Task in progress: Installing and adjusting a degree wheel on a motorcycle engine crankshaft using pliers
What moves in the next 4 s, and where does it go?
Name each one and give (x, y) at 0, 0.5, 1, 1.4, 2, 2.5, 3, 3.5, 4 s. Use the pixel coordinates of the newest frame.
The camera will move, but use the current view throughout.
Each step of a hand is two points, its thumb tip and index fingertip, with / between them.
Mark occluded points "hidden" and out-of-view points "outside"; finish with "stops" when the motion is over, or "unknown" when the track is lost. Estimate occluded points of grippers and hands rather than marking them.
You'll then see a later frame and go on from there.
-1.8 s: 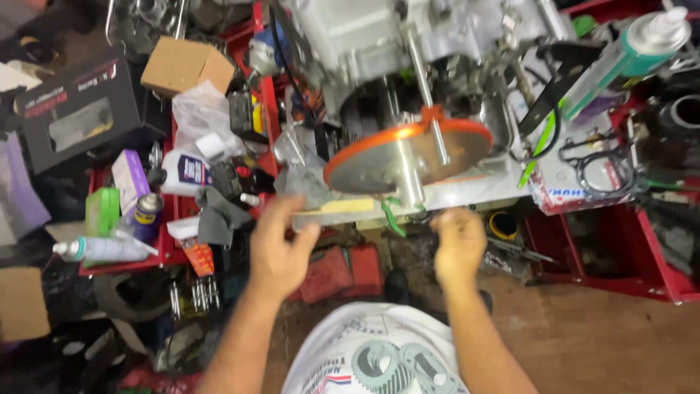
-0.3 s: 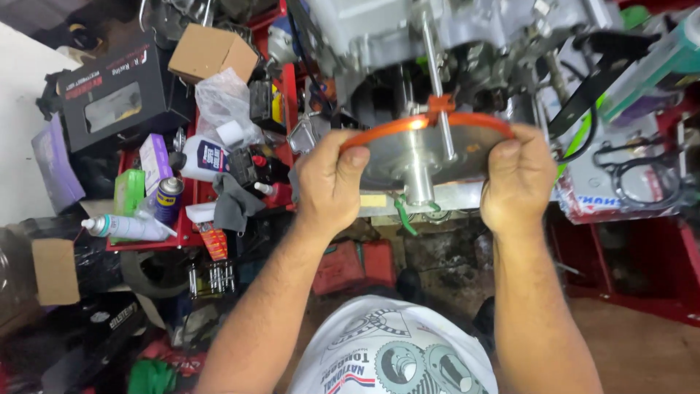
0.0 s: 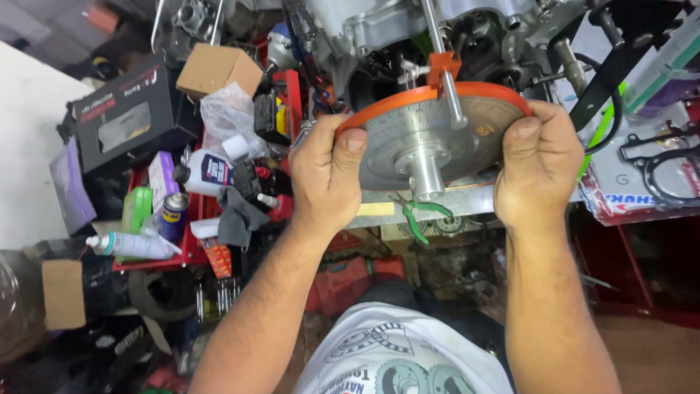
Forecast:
left hand: (356, 136)/(358, 134) (352, 137)/(355, 131) (357, 140)/(359, 126) (351, 150)/(357, 126) (337, 134)/(344, 127) (343, 153)/(345, 130) (374, 134)/(354, 145) (352, 153)/(345, 125) (389, 131)/(369, 133)
right hand: (527, 121)/(516, 112) (519, 128)/(515, 113) (525, 123)/(525, 110) (517, 119)/(514, 121) (506, 145)/(510, 118) (494, 123)/(501, 97) (505, 140)/(514, 104) (486, 121)/(505, 130) (514, 131)/(525, 111)

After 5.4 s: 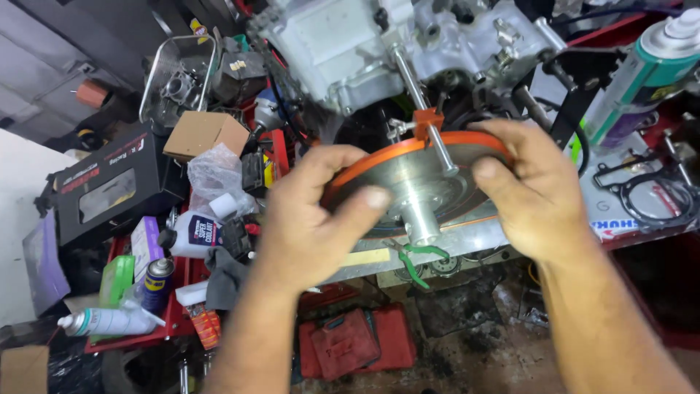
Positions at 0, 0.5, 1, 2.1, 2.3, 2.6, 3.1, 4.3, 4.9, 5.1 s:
orange-rimmed metal degree wheel: (416, 182) (423, 179) (422, 174) (419, 178) (419, 177) (427, 165) (416, 179) (420, 176) (422, 181) (420, 186)
left hand: (378, 195)/(368, 168) (381, 176)/(375, 158) (387, 182)/(370, 152) (401, 152)/(359, 160) (385, 161)/(365, 152) (368, 171)/(371, 144) (388, 155)/(361, 165) (391, 164)/(378, 148) (371, 182)/(375, 145) (397, 168)/(366, 172)
right hand: (480, 168)/(481, 130) (493, 156)/(495, 159) (492, 170)/(496, 142) (489, 186)/(485, 169) (487, 183)/(488, 175) (478, 164)/(501, 171) (488, 187)/(482, 173) (497, 180)/(494, 166) (496, 171)/(489, 151) (490, 190)/(483, 172)

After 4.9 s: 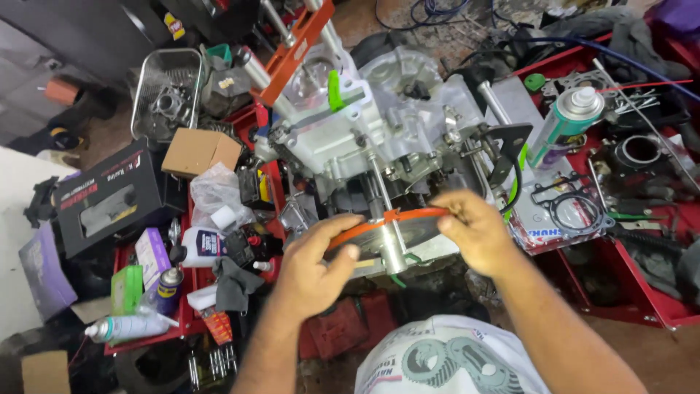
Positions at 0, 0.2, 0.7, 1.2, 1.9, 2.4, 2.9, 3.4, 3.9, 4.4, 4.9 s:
left hand: (354, 246)/(355, 221) (371, 235)/(350, 234) (353, 244)/(351, 229) (369, 238)/(345, 228) (353, 242)/(351, 228) (341, 248)/(348, 227) (363, 238)/(349, 228) (357, 236)/(354, 219) (356, 234)/(345, 233) (350, 232)/(353, 215) (348, 237)/(350, 220)
right hand: (444, 218)/(439, 200) (442, 225)/(438, 210) (434, 221)/(439, 217) (446, 227)/(442, 210) (433, 223)/(434, 212) (423, 226)/(437, 221) (433, 224)/(435, 209) (429, 214)/(435, 203) (439, 211)/(438, 197) (439, 204)/(435, 189) (433, 205)/(429, 190)

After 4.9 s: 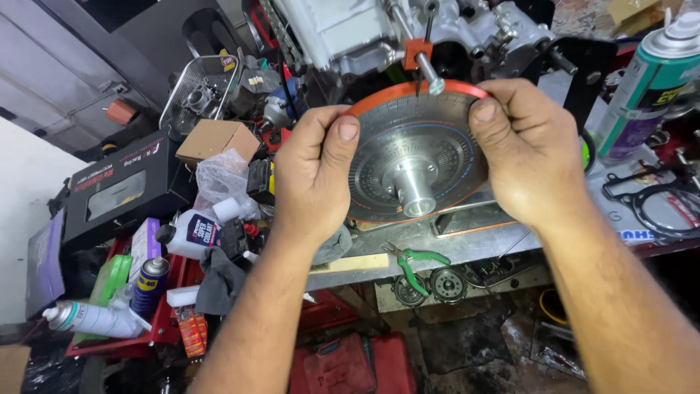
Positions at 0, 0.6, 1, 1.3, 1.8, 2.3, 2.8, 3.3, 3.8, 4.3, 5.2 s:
orange-rimmed metal degree wheel: (413, 155) (420, 142) (427, 141) (425, 143) (424, 145) (422, 146) (420, 144) (414, 143) (440, 137) stops
orange pointer clamp with wing screw: (418, 54) (431, 46) (428, 44) (428, 44) (428, 44) (428, 44) (428, 44) (428, 44) (427, 34) (437, 27) (444, 23)
left hand: (347, 124)/(355, 117) (402, 44)/(399, 51) (383, 100)/(382, 95) (384, 100)/(383, 93) (383, 102)/(382, 92) (382, 103)/(382, 90) (369, 94)/(377, 93) (349, 99)/(348, 63) (420, 7)/(398, 43) outside/(414, 37) outside/(421, 26)
right hand: (476, 103)/(470, 95) (453, 35)/(429, 20) (479, 89)/(469, 81) (477, 90)/(470, 83) (477, 88)/(469, 87) (475, 91)/(468, 89) (472, 86)/(461, 84) (496, 75)/(482, 44) (447, 25)/(421, 26) (434, 26)/(425, 32) outside/(426, 29)

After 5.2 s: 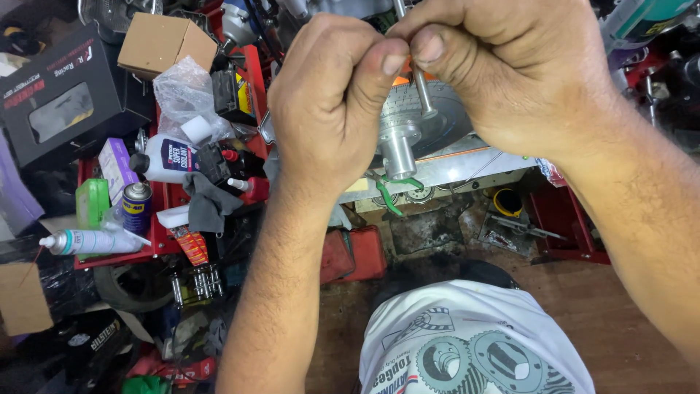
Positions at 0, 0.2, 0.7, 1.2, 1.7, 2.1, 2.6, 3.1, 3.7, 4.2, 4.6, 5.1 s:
orange-rimmed metal degree wheel: (413, 118) (413, 118) (413, 118) (413, 118) (405, 125) (401, 128) (399, 129) (399, 131) (402, 129) (400, 131) (402, 138) (404, 146)
left hand: (390, 52)/(385, 63) (374, 51)/(381, 56) (403, 80)/(394, 61) (395, 91)/(386, 68) (343, 130)/(349, 77) (338, 123)/(337, 94) (337, 120)/(331, 96) (341, 120)/(335, 100) (339, 122)/(334, 93) (336, 121)/(335, 95) (316, 134)/(330, 96) (330, 134)/(341, 96)
right hand: (415, 38)/(393, 41) (418, 43)/(395, 32) (420, 58)/(410, 37) (423, 58)/(399, 35) (476, 100)/(466, 64) (469, 102)/(465, 67) (468, 109)/(467, 65) (468, 108)/(470, 64) (471, 98)/(471, 70) (471, 97)/(470, 70) (506, 118)/(472, 68) (489, 101)/(466, 70)

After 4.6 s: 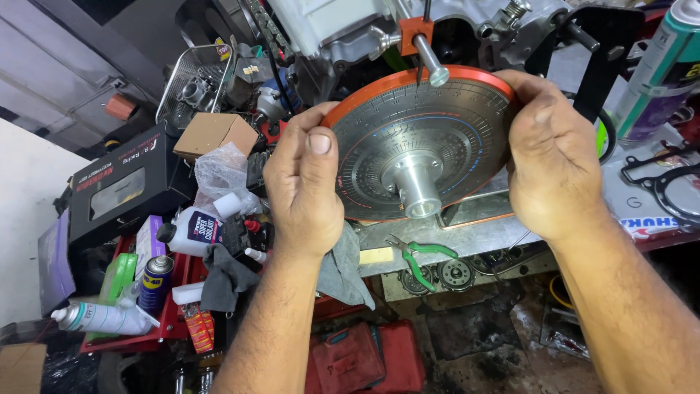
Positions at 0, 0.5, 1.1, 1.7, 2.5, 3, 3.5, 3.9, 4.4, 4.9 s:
orange pointer clamp with wing screw: (416, 35) (416, 35) (427, 47) (425, 46) (427, 34) stops
left hand: (320, 137)/(340, 112) (334, 133)/(349, 107) (416, 56)/(401, 35) (414, 55)/(400, 36) (332, 136)/(342, 106) (341, 132)/(340, 117) (342, 135)/(341, 124) stops
right hand: (540, 106)/(491, 85) (515, 94)/(484, 81) (436, 22)/(422, 31) (477, 16)/(449, 30) (525, 113)/(508, 101) (525, 114)/(524, 86) (522, 116)/(517, 87) (519, 116)/(512, 88) (510, 118)/(505, 101) (510, 116)/(505, 103)

